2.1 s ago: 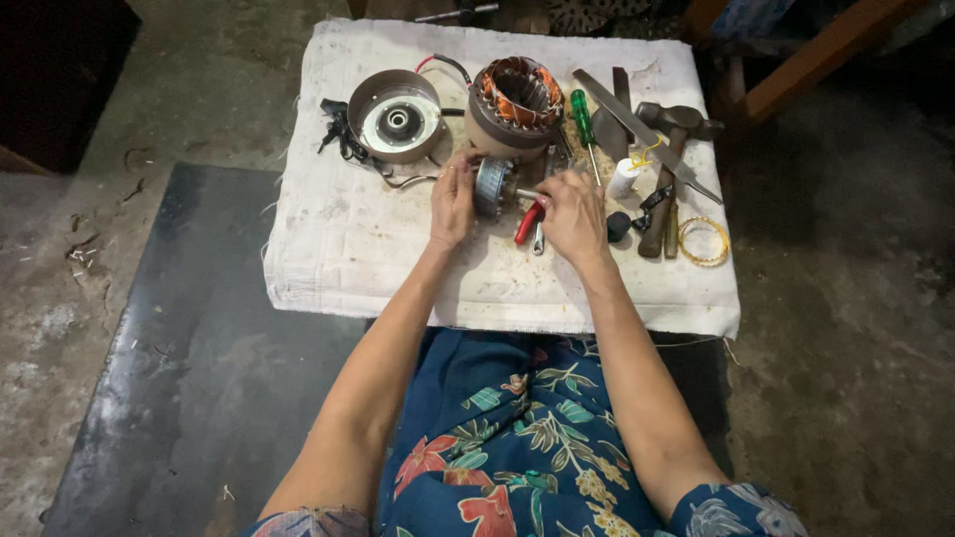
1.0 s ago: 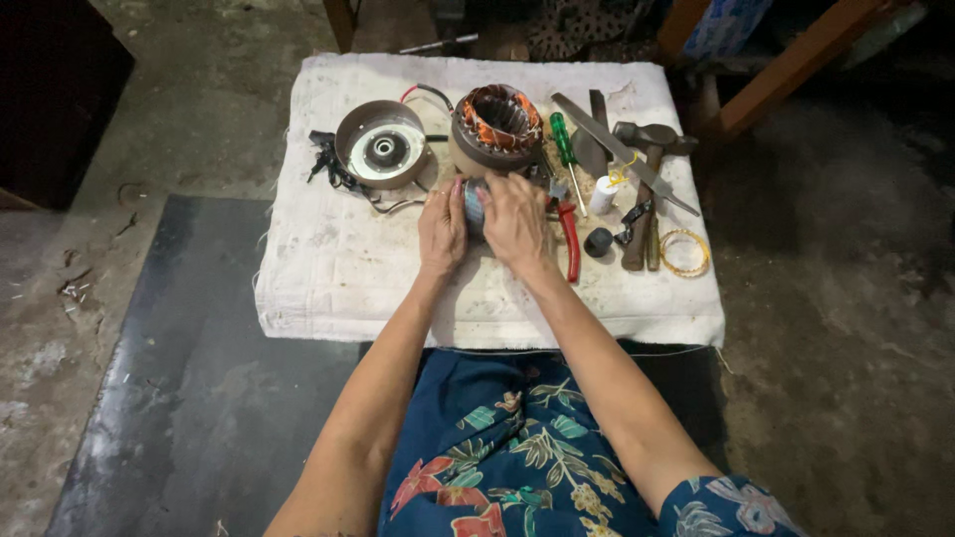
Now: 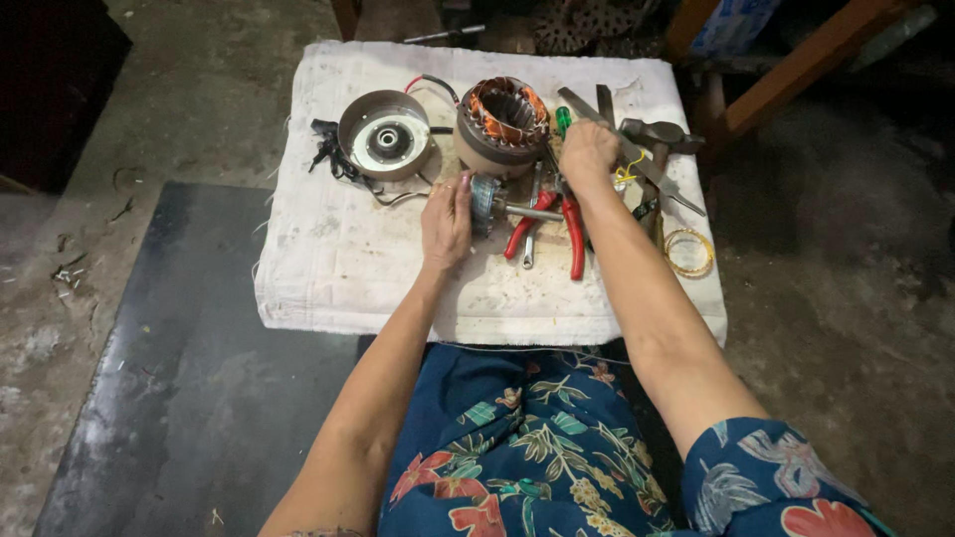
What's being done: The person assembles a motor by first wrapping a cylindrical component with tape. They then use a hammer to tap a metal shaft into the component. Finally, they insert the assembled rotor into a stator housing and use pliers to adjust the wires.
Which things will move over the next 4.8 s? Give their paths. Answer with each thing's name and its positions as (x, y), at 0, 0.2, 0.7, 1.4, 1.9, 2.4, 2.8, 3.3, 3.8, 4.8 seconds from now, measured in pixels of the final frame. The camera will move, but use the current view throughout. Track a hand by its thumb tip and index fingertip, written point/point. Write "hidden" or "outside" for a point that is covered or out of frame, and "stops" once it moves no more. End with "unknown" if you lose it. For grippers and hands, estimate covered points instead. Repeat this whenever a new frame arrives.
dark piece of sandpaper: hidden hidden (496, 187) (481, 187) (487, 181) (491, 179) (490, 185) (489, 186) (498, 181) (475, 211)
left hand: (462, 183)/(469, 171) (495, 202)/(472, 168) (512, 236)/(471, 173) (502, 227)/(475, 182) (500, 226)/(473, 178) (487, 210)/(472, 174) (486, 207)/(469, 173) (484, 212)/(468, 174) (507, 230)/(474, 180) (485, 237)/(469, 169)
right hand: (577, 145)/(582, 137) (593, 123)/(599, 118) (526, 194)/(487, 164) (479, 195)/(476, 180) (481, 191)/(480, 175) (476, 193)/(475, 174) (476, 200)/(475, 176) (476, 200)/(475, 179) (505, 184)/(502, 168) (504, 224)/(484, 204)

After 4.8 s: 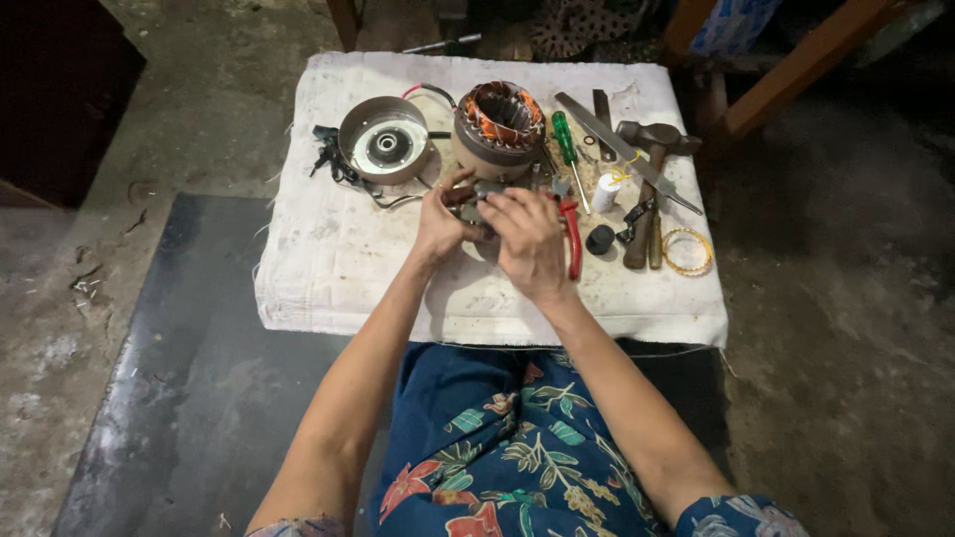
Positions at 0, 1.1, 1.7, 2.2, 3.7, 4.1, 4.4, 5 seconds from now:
dark piece of sandpaper: (477, 212) (472, 190) (475, 195) (474, 214) (474, 204) (474, 193) (474, 195) (474, 186)
left hand: (489, 238)/(474, 171) (490, 238)/(482, 191) (490, 237)/(481, 187) (491, 239)/(483, 185) (489, 238)/(483, 186) (490, 225)/(478, 181) (488, 238)/(482, 187) (492, 235)/(485, 185)
right hand: (507, 225)/(487, 205) (485, 208)/(482, 183) (475, 223)/(486, 189) (471, 258)/(484, 213) (468, 250)/(484, 204) (468, 220)/(487, 185) (472, 233)/(485, 190) (471, 204)/(484, 183)

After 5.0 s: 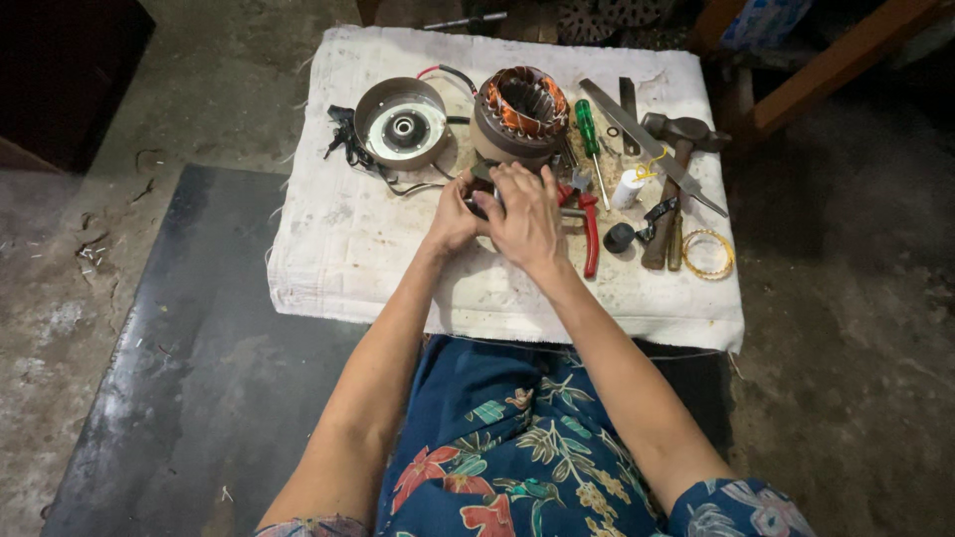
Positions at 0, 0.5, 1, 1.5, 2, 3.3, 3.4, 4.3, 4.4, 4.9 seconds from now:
metal motor rotor with shaft: (495, 204) (510, 198) (511, 201) (508, 197) (512, 195) (510, 190) (511, 191) (504, 198) stops
dark piece of sandpaper: (486, 175) (556, 182) (561, 184) (565, 188) (551, 184) (497, 187) (497, 200) (495, 165) stops
right hand: (483, 193)/(497, 171) (572, 190)/(566, 193) (573, 193)/(575, 187) (576, 196)/(580, 193) (549, 197)/(556, 193) (528, 240)/(507, 199) (529, 250)/(506, 208) (522, 189)/(502, 167) (520, 194)/(502, 170) (519, 205)/(501, 170)

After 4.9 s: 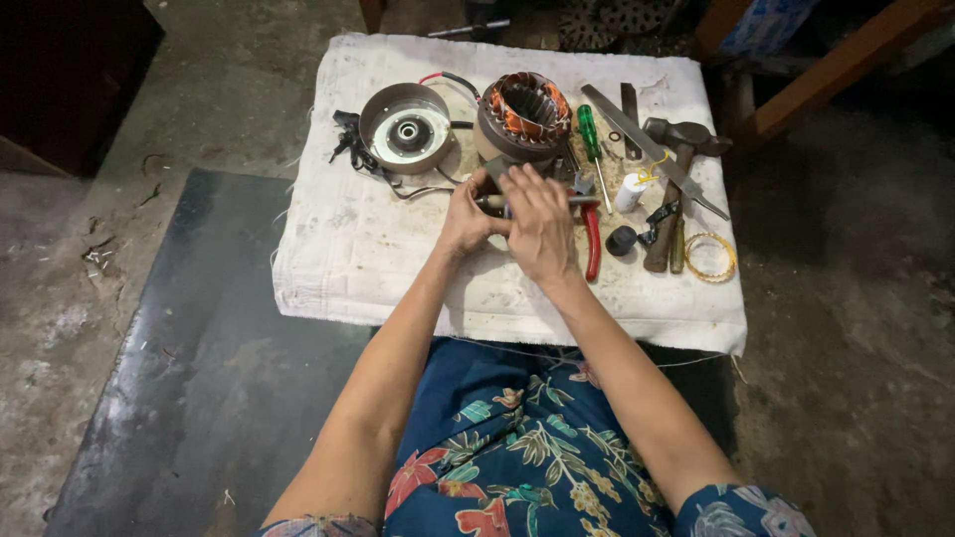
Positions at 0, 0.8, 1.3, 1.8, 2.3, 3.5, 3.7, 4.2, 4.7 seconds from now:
dark piece of sandpaper: (500, 172) (502, 174) (502, 174) (562, 188) (565, 192) (506, 178) (504, 176) (499, 180) (501, 205)
right hand: (524, 208)/(506, 174) (524, 216)/(507, 180) (519, 199)/(508, 172) (575, 204)/(573, 191) (579, 206)/(579, 197) (514, 195)/(518, 171) (520, 194)/(518, 169) (507, 208)/(510, 176) (518, 246)/(508, 211)

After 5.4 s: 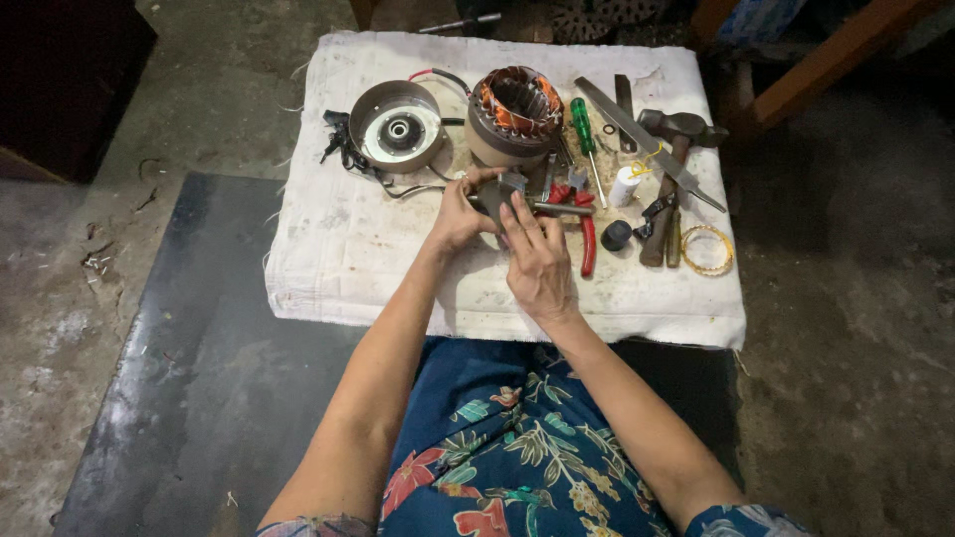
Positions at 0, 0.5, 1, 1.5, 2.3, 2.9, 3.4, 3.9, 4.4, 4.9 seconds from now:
dark piece of sandpaper: (495, 200) (494, 175) (497, 173) (499, 192) (495, 199) (551, 175) (552, 177) (508, 180) (497, 167) (496, 198)
left hand: (504, 228)/(504, 172) (506, 229)/(497, 188) (504, 228)/(501, 186) (500, 229)/(504, 171) (502, 229)/(502, 174) (520, 217)/(503, 167) (511, 239)/(506, 176) (507, 232)/(500, 167) stops
right hand: (518, 243)/(504, 206) (514, 203)/(506, 174) (514, 200)/(511, 179) (511, 234)/(507, 201) (517, 241)/(508, 208) (562, 195)/(556, 175) (563, 196)/(563, 175) (524, 208)/(520, 181) (510, 178)/(508, 166) (516, 232)/(499, 203)

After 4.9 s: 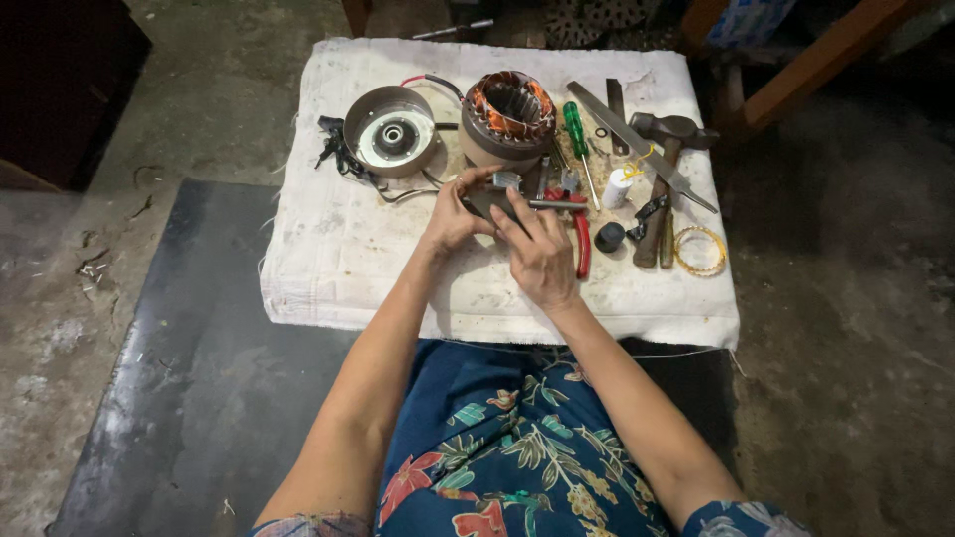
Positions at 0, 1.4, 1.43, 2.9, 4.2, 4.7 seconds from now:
dark piece of sandpaper: (491, 203) (491, 210) (492, 210) (492, 204) (561, 191) (555, 194)
left hand: (498, 235)/(499, 173) (499, 237)/(501, 174) (498, 236)/(501, 175) (501, 236)/(503, 174) (515, 250)/(501, 183) (516, 245)/(508, 175)
right hand: (510, 236)/(493, 207) (515, 249)/(496, 216) (513, 246)/(496, 214) (514, 240)/(497, 213) (558, 203)/(569, 199) (554, 210)/(552, 197)

